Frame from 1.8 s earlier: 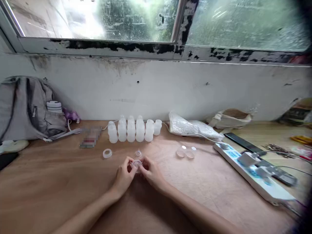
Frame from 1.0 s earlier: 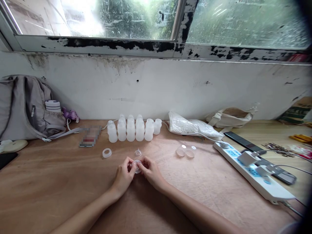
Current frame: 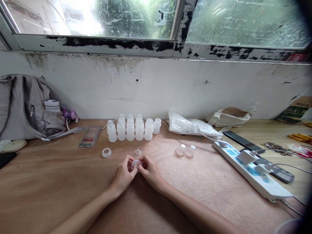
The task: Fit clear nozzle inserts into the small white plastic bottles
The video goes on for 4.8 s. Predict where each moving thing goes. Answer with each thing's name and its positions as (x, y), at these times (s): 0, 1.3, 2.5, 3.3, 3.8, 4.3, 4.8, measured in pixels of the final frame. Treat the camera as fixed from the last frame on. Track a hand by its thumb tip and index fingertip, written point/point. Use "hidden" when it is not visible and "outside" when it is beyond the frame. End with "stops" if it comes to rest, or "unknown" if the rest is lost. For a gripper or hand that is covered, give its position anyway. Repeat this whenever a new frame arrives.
white screw collar ring: (136, 164) (126, 161) (130, 156) (134, 161) (135, 161) (137, 155) (142, 149)
clear nozzle insert: (136, 164) (126, 159) (127, 155) hidden hidden (135, 148) (146, 145)
small white plastic bottle: hidden hidden (152, 151) (142, 163) (143, 163) (140, 173) (134, 161)
left hand: (137, 166)/(135, 164) (129, 158)/(130, 156) (128, 156)/(128, 152) (134, 161)/(132, 158) (134, 162)/(134, 157) (130, 154)/(131, 144) (141, 167)/(134, 156)
right hand: (139, 164)/(138, 164) (154, 126)/(153, 127) (147, 151)/(151, 139) (138, 174)/(140, 157) (142, 172)/(143, 158) (142, 170)/(137, 154) (148, 151)/(145, 142)

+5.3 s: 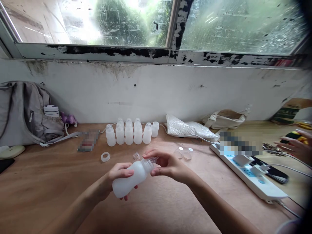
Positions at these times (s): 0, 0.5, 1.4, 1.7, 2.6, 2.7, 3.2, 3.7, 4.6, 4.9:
white screw collar ring: (148, 166) (146, 163) (146, 170) (145, 169) (142, 166) (141, 166) (138, 159) (142, 158) (142, 158) (143, 161)
clear nozzle insert: (153, 162) (152, 161) (151, 168) (152, 167) (148, 164) (147, 164) (143, 158) (147, 156) (148, 156) (149, 159)
small white plastic bottle: (130, 179) (130, 168) (131, 177) (132, 175) (132, 170) (131, 168) (127, 163) (129, 164) (128, 164) (127, 168)
clear dome cap: (178, 153) (178, 153) (178, 153) (178, 153) (177, 147) (176, 146) (176, 145) (149, 155) (148, 156) (149, 159)
left hand: (135, 171)/(139, 176) (134, 178)/(133, 166) (136, 182)/(132, 174) (135, 185)/(132, 173) (131, 174)/(133, 167) (129, 174)/(131, 165) (130, 169)/(129, 160) (134, 171)/(132, 159) (135, 167)/(133, 161) (134, 170)/(132, 165)
right hand: (152, 175)/(144, 159) (154, 154)/(154, 159) (144, 173)/(142, 167) (141, 171)/(145, 170) (151, 154)/(150, 152) (164, 148)/(164, 142) (171, 145)/(169, 144) (154, 149)/(153, 156) (153, 150)/(152, 158) (152, 154)/(152, 161)

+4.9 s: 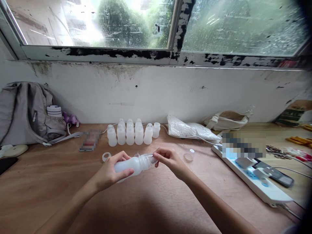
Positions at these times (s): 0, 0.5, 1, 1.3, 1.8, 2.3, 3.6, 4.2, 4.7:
white screw collar ring: (144, 162) (155, 174) (166, 206) (161, 178) (157, 129) (147, 119) (147, 122) stops
clear nozzle insert: (150, 160) (163, 174) (177, 204) (168, 176) (163, 127) hidden hidden hidden hidden
small white plastic bottle: (128, 168) (137, 180) (141, 209) (144, 185) (145, 135) (146, 125) stops
clear dome cap: (150, 160) (164, 173) (177, 206) (169, 176) (163, 127) (148, 116) (147, 120) stops
white screw collar ring: (106, 157) (106, 157) (106, 157) (106, 157) (106, 157) hidden (129, 161) (130, 163) (133, 159)
clear nozzle insert: (138, 156) (138, 156) (138, 156) (138, 156) (138, 156) (138, 156) (138, 160) (136, 164) (134, 159)
left hand: (135, 171)/(133, 165) (139, 189)/(141, 170) (144, 225)/(150, 196) (148, 193)/(147, 175) (130, 157)/(125, 144) (116, 157)/(114, 150) (131, 165)/(130, 155) (132, 168)/(131, 157) (133, 165)/(134, 154)
right hand: (153, 155)/(153, 161) (158, 155)/(155, 168) (165, 173)/(152, 179) (160, 149)/(155, 156) (167, 126)/(166, 122) (148, 116)/(147, 113) (141, 161)/(138, 157) (139, 169)/(134, 161) (137, 161)/(137, 158)

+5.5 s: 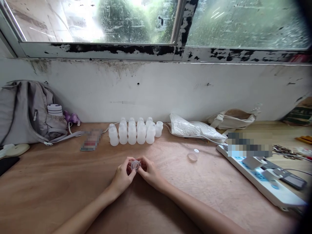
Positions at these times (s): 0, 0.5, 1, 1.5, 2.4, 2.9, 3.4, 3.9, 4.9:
left hand: (135, 169)/(136, 161) (135, 165)/(136, 160) (137, 162)/(138, 163) (135, 161)/(137, 161) (135, 162)/(135, 165) (136, 164)/(136, 163) (136, 163)/(136, 162) (131, 162)/(134, 157) (134, 165)/(133, 160)
right hand: (139, 167)/(135, 163) (138, 166)/(136, 163) (138, 165)/(136, 163) (137, 160)/(137, 164) (136, 162)/(137, 166) (138, 163)/(138, 165) (137, 162)/(137, 163) (137, 162)/(139, 161) (160, 140)/(162, 137)

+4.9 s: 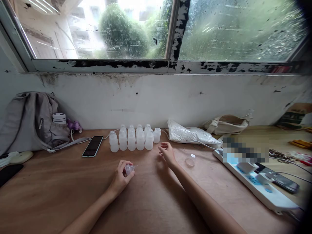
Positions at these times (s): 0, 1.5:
small white plastic bottle: (156, 135) (150, 174)
right hand: (159, 146)/(160, 143) (152, 180)/(150, 170)

